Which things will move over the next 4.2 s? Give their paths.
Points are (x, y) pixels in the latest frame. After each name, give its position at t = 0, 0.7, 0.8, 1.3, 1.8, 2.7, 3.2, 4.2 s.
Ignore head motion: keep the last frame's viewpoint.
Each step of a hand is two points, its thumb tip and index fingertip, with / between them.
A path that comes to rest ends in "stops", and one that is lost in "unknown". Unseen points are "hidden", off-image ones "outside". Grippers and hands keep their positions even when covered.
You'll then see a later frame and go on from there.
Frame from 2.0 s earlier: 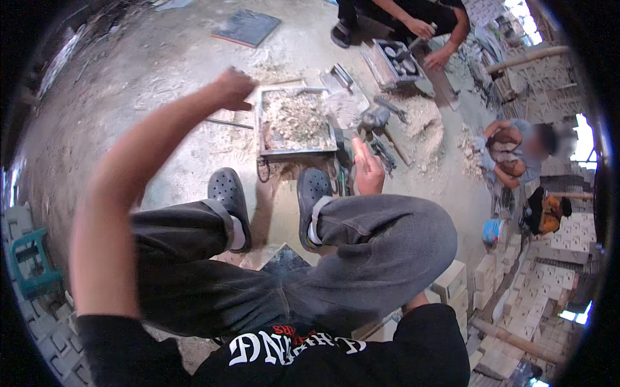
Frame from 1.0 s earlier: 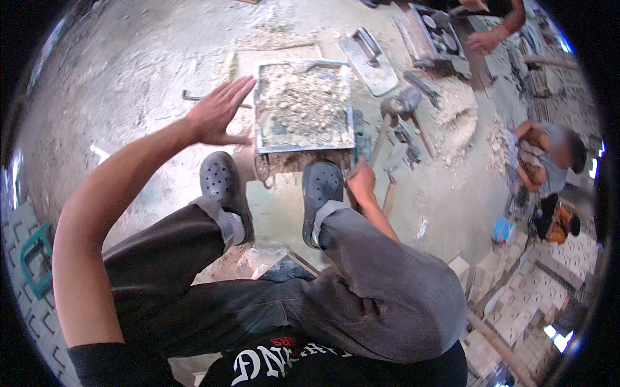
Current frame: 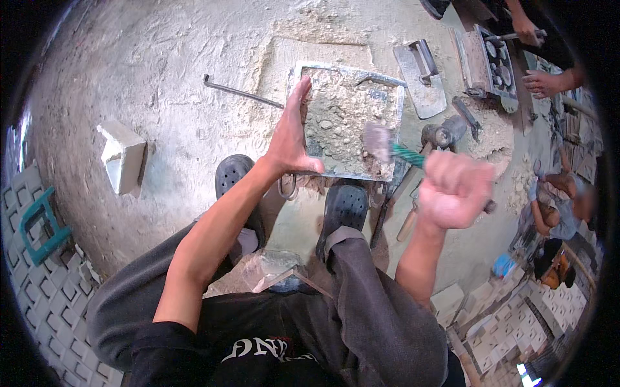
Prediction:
metal tamping chisel with green-wrapped handle: (415, 158) (365, 161) (369, 168) (349, 169) (327, 164) (296, 154) (299, 148) (343, 156)
left hand: (326, 178)/(298, 81) (342, 180)/(315, 94) (341, 179)/(315, 95) (340, 175)/(298, 100) (339, 182)/(293, 98) (334, 166)/(299, 91) (335, 168)/(297, 92) (323, 183)/(293, 103)
right hand: (489, 166)/(460, 191) (403, 122)/(391, 163) (415, 136)/(398, 176) (392, 125)/(373, 164) (387, 122)/(362, 155) (338, 117)/(347, 145) (346, 113)/(352, 143) (408, 108)/(401, 150)

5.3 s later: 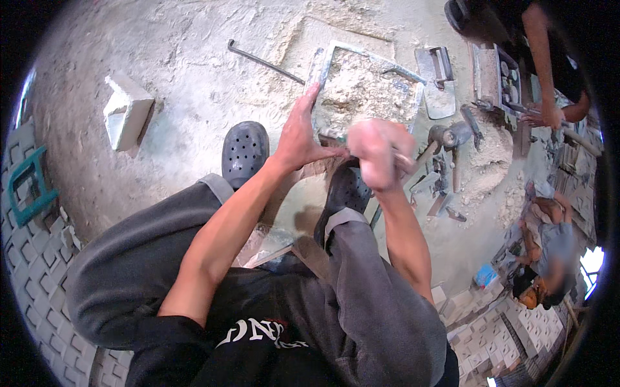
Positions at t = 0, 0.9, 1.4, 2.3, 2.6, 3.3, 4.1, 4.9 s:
metal tamping chisel with green-wrapped handle: (378, 153) (384, 108) (360, 141) (353, 147) (346, 147) (405, 153) (393, 150) (394, 141)
left hand: (344, 153)/(315, 85) (347, 156)/(316, 85) (346, 159)/(322, 88) (344, 158)/(318, 85) (344, 158)/(313, 86) (343, 160)/(313, 87) (360, 158)/(328, 90) (352, 156)/(326, 91)
right hand: (365, 128)/(365, 155) (430, 95)/(409, 125) (387, 130)/(372, 153) (355, 135)/(358, 157) (350, 134)/(352, 156) (463, 142)/(440, 171) (453, 144)/(430, 173) (439, 125)/(422, 152)

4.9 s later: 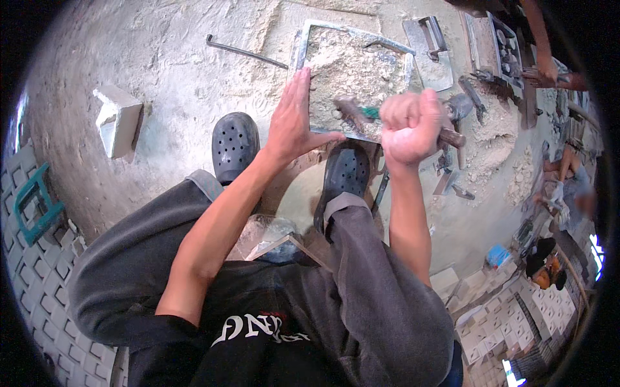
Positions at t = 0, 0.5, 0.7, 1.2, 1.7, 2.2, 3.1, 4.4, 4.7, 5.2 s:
metal tamping chisel with green-wrapped handle: (380, 115) (346, 128) (350, 132) (349, 126) (348, 132) (347, 102) (363, 140) (382, 134) (372, 117) (340, 118)
left hand: (343, 136)/(305, 71) (334, 140)/(296, 68) (336, 137)/(292, 65) (336, 135)/(291, 65) (308, 137)/(299, 53) (268, 103)/(264, 14) (323, 138)/(280, 69) (337, 135)/(309, 64) (328, 140)/(312, 76) (334, 135)/(290, 65)
right hand: (429, 93)/(414, 125) (377, 99)/(370, 133) (381, 112)/(376, 144) (374, 113)/(372, 143) (342, 99)/(345, 127) (323, 87)/(340, 114) (399, 123)/(390, 161) (429, 102)/(415, 140) (414, 79)/(401, 121) (366, 83)/(361, 123)

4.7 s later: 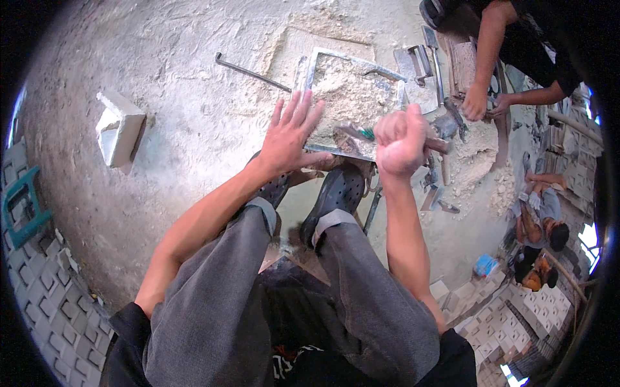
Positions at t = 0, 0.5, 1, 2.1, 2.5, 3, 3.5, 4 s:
metal tamping chisel with green-wrapped handle: (376, 135) (349, 136) (347, 137) (337, 140) (344, 139) (333, 138) (333, 138) (358, 144)
left hand: (328, 159)/(317, 99) (335, 154)/(297, 88) (334, 153)/(295, 89) (333, 154)/(294, 89) (331, 154)/(288, 90) (329, 152)/(289, 91) (332, 154)/(286, 90) (332, 156)/(296, 84)
right hand: (411, 103)/(400, 138) (373, 106)/(367, 140) (373, 111)/(363, 145) (342, 114)/(343, 137) (353, 110)/(350, 139) (333, 110)/(335, 132) (332, 110)/(332, 133) (376, 114)/(367, 142)

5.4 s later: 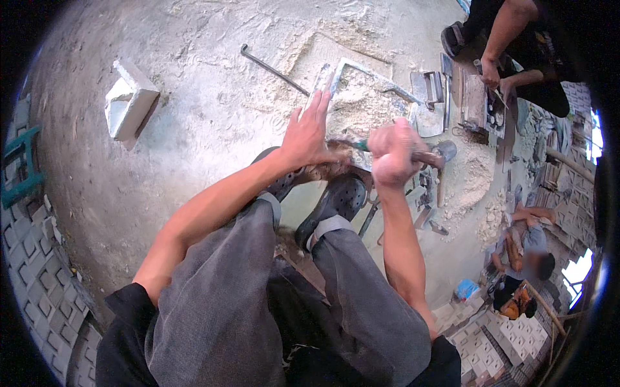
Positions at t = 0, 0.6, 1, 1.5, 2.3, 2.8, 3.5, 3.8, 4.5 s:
metal tamping chisel with green-wrapped handle: (371, 147) (389, 145) (375, 150) (377, 151) (360, 149) (370, 156) (373, 148) (364, 157) (418, 143)
left hand: (344, 158)/(322, 91) (342, 175)/(347, 128) (337, 165)/(317, 99) (346, 162)/(316, 96) (342, 162)/(311, 96) (338, 166)/(313, 94) (342, 161)/(314, 91) (335, 166)/(311, 95) (355, 173)/(369, 118)
right hand: (397, 121)/(386, 148) (427, 117)/(412, 148) (401, 123)/(384, 147) (406, 127)/(389, 153) (370, 123)/(363, 145) (389, 129)/(381, 158) (402, 116)/(391, 148) (377, 122)/(370, 150) (466, 127)/(447, 155)

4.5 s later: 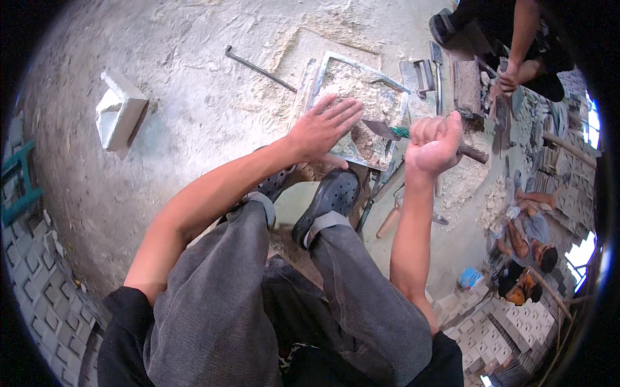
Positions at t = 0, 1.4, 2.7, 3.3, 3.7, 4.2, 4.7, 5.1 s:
metal tamping chisel with green-wrapped handle: (409, 134) (360, 140) (374, 141) (360, 148) (354, 148) (379, 148) (364, 145) (392, 149)
left hand: (348, 168)/(359, 111) (339, 160)/(312, 92) (340, 156)/(304, 88) (334, 161)/(301, 92) (333, 158)/(299, 93) (337, 160)/(305, 89) (343, 163)/(314, 93) (348, 155)/(323, 88)
right hand: (458, 114)/(439, 144) (396, 111)/(382, 139) (404, 117)/(392, 150) (372, 119)/(366, 147) (355, 118)/(349, 141) (417, 118)/(402, 148) (399, 113)/(381, 137) (437, 126)/(419, 149)

